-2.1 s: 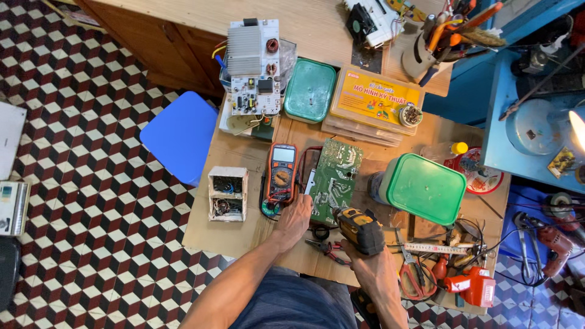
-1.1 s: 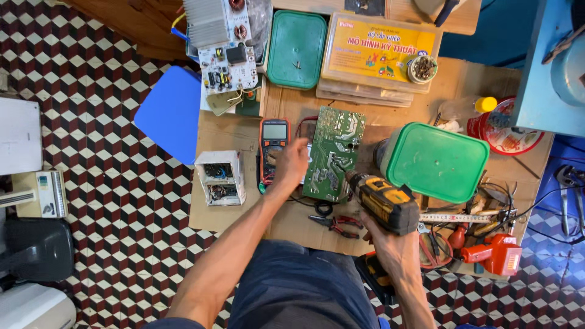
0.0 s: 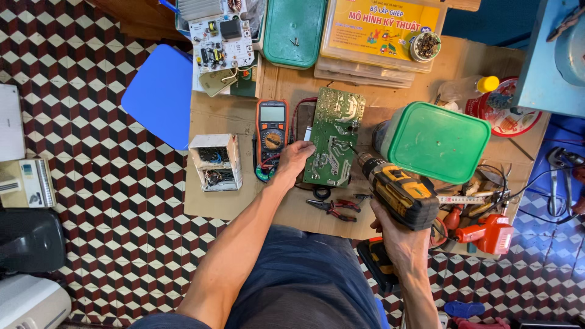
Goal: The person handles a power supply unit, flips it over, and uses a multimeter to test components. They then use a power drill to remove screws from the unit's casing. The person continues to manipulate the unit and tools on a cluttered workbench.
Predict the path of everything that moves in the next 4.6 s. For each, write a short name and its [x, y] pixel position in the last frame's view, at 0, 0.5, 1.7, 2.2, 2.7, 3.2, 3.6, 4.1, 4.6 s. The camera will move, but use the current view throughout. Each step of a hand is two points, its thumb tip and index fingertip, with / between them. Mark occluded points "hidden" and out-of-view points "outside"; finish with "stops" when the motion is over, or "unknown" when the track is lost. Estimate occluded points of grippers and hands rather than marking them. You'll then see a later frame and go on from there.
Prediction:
green circuit board with heatsink: [334, 137] [340, 134] [346, 142] [344, 138] [350, 138] [364, 161] [360, 162] [351, 159] [355, 152]
yellow and black cordless drill: [400, 195] [407, 212] [433, 200] stops
left hand: [313, 147]/[313, 145] [308, 140]/[308, 130] [318, 177]/[320, 125] [333, 159]/[310, 125] [332, 148]/[341, 144] [350, 182]/[350, 155] [335, 183]/[352, 169] [335, 180]/[336, 172] [338, 184]/[337, 167]
right hand: [374, 204]/[379, 202] [380, 220]/[383, 219] [360, 192]/[387, 181] [327, 167]/[356, 149] [343, 175]/[360, 147] [369, 207]/[362, 167] [333, 207]/[370, 168] [386, 207]/[388, 195] [351, 169]/[345, 171]

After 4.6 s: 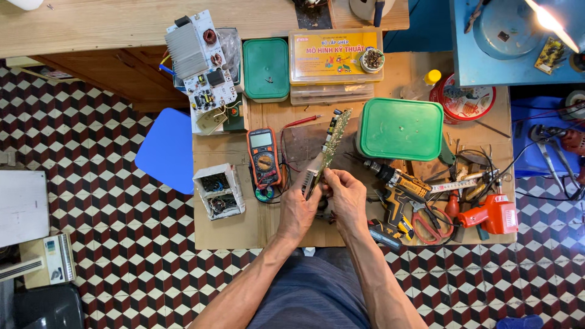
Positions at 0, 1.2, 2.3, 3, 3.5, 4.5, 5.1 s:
green circuit board with heatsink: [326, 154] [316, 174] [346, 127] [335, 130] stops
yellow and black cordless drill: [405, 187] [407, 193] [490, 176] [471, 169] [472, 170] stops
left hand: [319, 184]/[315, 170] [304, 190]/[307, 184] [343, 151]/[335, 147] [333, 154]/[317, 135] [333, 155]/[329, 159] [332, 158]/[326, 161] [331, 157]/[325, 151]
right hand: [327, 170]/[324, 174] [385, 210]/[399, 215] [456, 195]/[443, 184] [442, 189]/[437, 178] [445, 190]/[440, 179] [443, 193]/[436, 180] [442, 192]/[434, 179]

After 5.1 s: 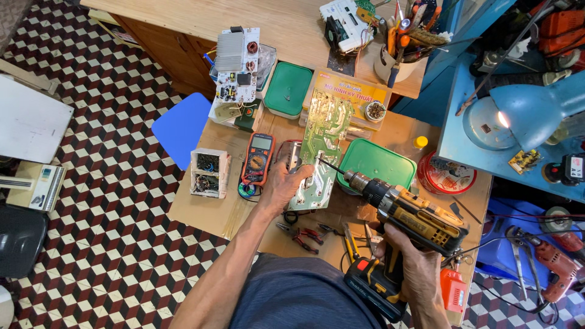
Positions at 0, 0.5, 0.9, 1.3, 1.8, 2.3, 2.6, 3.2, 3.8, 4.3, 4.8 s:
green circuit board with heatsink: [321, 152] [321, 151] [320, 153] [325, 155] [322, 155] [319, 156] [310, 158] [315, 177] [317, 174] [302, 166] [284, 173]
yellow and black cordless drill: [414, 218] [415, 218] [412, 219] [416, 215] [415, 214] [416, 213] [452, 233] [400, 237] stops
left hand: [310, 169]/[310, 165] [312, 169]/[306, 160] [310, 170]/[306, 165] [311, 172]/[307, 165] [310, 173]/[305, 167] [308, 172]/[305, 167] [301, 174]/[301, 168] [307, 191]/[305, 184] [311, 194]/[307, 188] [299, 184]/[295, 177] [279, 182]/[279, 185]
right hand: [389, 229]/[387, 218] [388, 229]/[389, 220] [386, 230]/[387, 219] [399, 223]/[394, 217] [395, 221]/[390, 216] [396, 219]/[390, 214] [443, 238]/[432, 227] [390, 241]/[381, 247] [318, 180]/[322, 177] [305, 171]/[309, 172] [304, 108]/[303, 110]

